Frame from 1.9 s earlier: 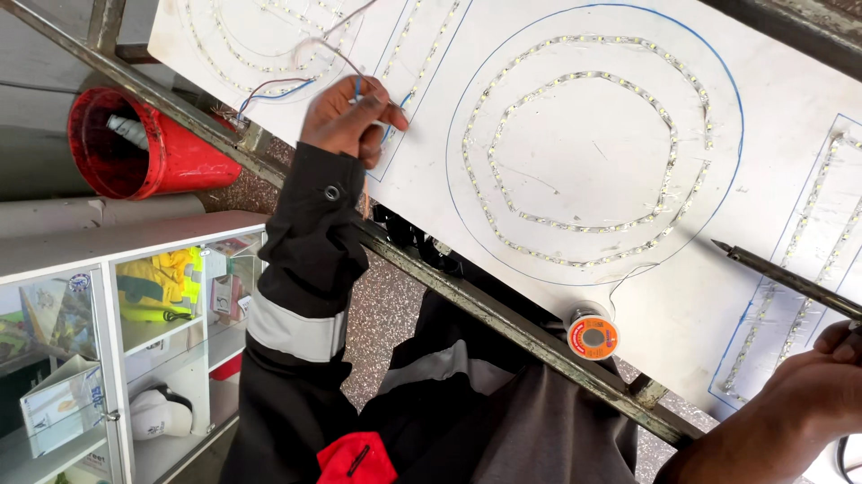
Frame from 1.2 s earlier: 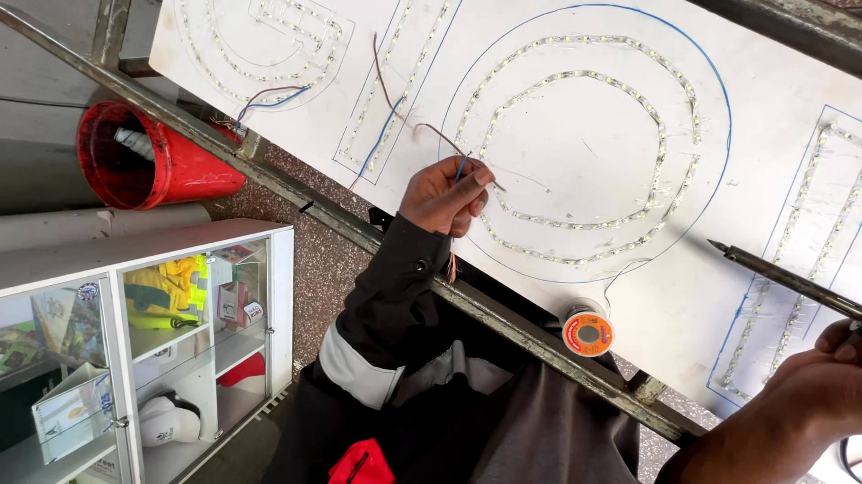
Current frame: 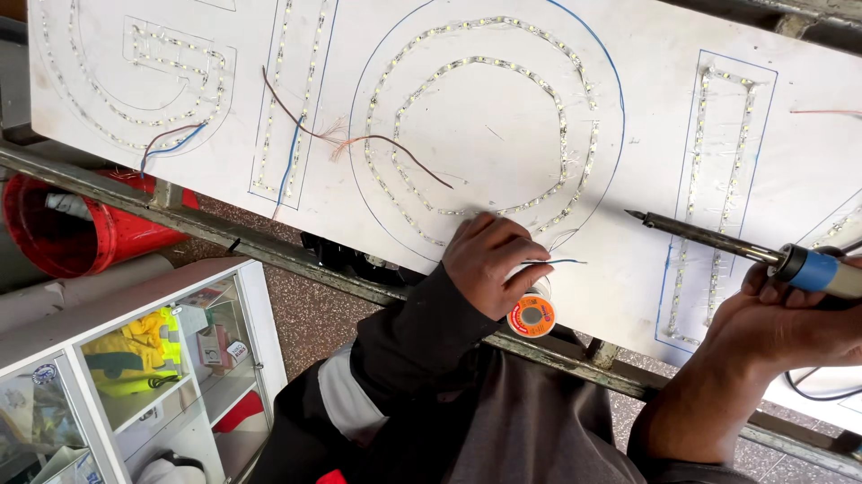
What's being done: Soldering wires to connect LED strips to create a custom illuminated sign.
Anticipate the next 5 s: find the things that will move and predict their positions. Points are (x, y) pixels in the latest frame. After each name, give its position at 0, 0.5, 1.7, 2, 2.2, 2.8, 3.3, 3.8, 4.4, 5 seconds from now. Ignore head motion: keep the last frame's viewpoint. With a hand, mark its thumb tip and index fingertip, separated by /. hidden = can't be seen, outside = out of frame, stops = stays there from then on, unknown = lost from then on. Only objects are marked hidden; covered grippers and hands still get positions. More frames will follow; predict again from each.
soldering iron with blue and grey handle: (781, 261) (775, 264) (775, 267) (761, 259) (740, 250) (721, 246) (709, 243) stops
short blue wire: (531, 263) (560, 259) stops
short brown wire: (400, 147) (417, 169) (502, 198) (527, 206) (545, 219) stops
short brown wire: (287, 110) (287, 110) (373, 153) (395, 165) (400, 167) (407, 168) stops
left hand: (549, 258)/(542, 254) (407, 161)/(412, 166) (391, 158)/(398, 151) (515, 210)/(513, 210) (532, 217)/(526, 232) (524, 218)/(522, 247) (524, 217)/(521, 246) (531, 216)/(522, 245) stops
right hand: outside/(819, 299) (861, 298)/(813, 294) (860, 297)/(812, 299) outside/(807, 274) outside/(791, 259) (832, 255)/(770, 250) (812, 252)/(759, 245) (811, 252)/(757, 243) (807, 251)/(755, 245) (801, 253)/(750, 251)

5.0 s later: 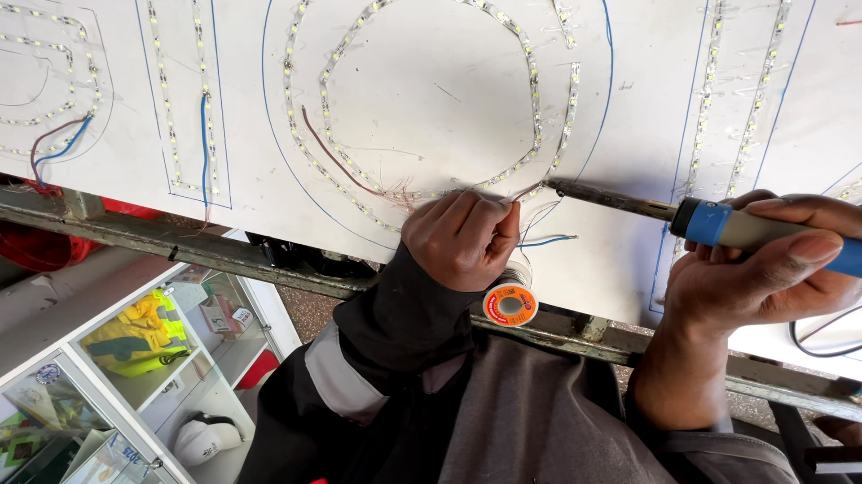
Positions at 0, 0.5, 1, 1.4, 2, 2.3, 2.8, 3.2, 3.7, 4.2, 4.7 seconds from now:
soldering iron with blue and grey handle: (703, 221) (705, 222) (705, 221) (706, 222) (702, 223) (700, 223) (704, 224) (706, 226) (712, 232) (737, 233) (749, 235)
short brown wire: (519, 198) (518, 197) (519, 198) (519, 199) (521, 198) (520, 199) (521, 200) (520, 198) (518, 203) (515, 211) (513, 231)
short brown wire: (334, 157) (334, 157) (334, 157) (334, 157) (334, 157) (334, 157) (334, 157) (334, 157) (334, 157) (334, 157) (361, 186)
left hand: (500, 197)/(490, 234) (496, 197)/(488, 235) (500, 196)/(491, 233) (508, 199)/(499, 225) (513, 200)/(502, 221) (512, 202)/(502, 221) (513, 202)/(500, 227) (508, 198)/(497, 230) (511, 204)/(501, 220) (505, 214)/(500, 221) (498, 240)/(495, 242)
right hand: (829, 244)/(760, 225) (834, 246)/(758, 229) (836, 248)/(763, 226) (840, 249)/(764, 228) (833, 246)/(756, 230) (833, 247)/(758, 229) (837, 248)/(763, 231) (839, 252)/(764, 234) (843, 260)/(774, 242) (856, 243)/(793, 240) (854, 239)/(804, 226)

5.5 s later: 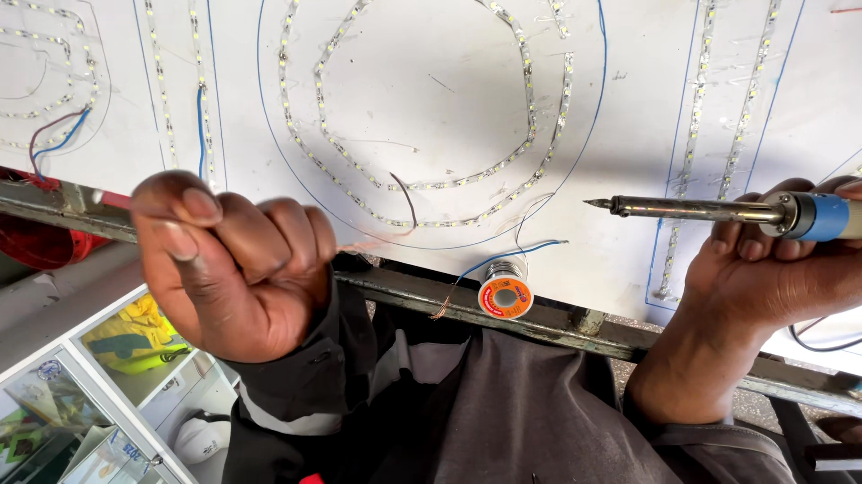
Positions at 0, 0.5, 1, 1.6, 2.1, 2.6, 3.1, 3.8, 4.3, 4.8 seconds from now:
soldering iron with blue and grey handle: (778, 214) (771, 217) (771, 221) (772, 180) outside outside outside outside outside outside
short brown wire: hidden hidden (414, 141) (267, 196) (183, 152) (188, 120) (206, 115) stops
short brown wire: (408, 202) (407, 206) (464, 119) (453, 141) stops
left hand: (170, 233)/(209, 226) (153, 233)/(198, 227) (411, 170)/(424, 172) (271, 220)/(261, 203) (188, 168)/(176, 159) (189, 122)/(176, 142) (211, 122)/(192, 136) (207, 114)/(198, 127) stops
right hand: outside/(826, 209) (860, 219)/(813, 223) outside/(823, 222) (855, 166)/(832, 200) outside outside outside outside outside outside

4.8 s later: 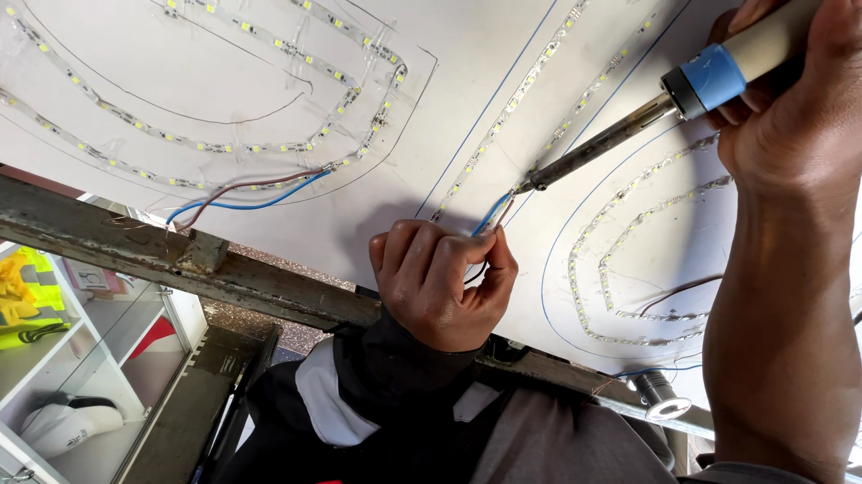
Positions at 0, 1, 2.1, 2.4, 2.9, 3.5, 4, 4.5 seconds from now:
soldering iron with blue and grey handle: (695, 87) (694, 91) (703, 92) (701, 93) (710, 91) (710, 91) (707, 93) (733, 84)
right hand: outside/(754, 52) (826, 9)/(759, 68) (772, 43)/(781, 95) (770, 47)/(782, 99) (785, 47)/(782, 98) (785, 49)/(783, 100) outside/(792, 16) outside/(774, 36)

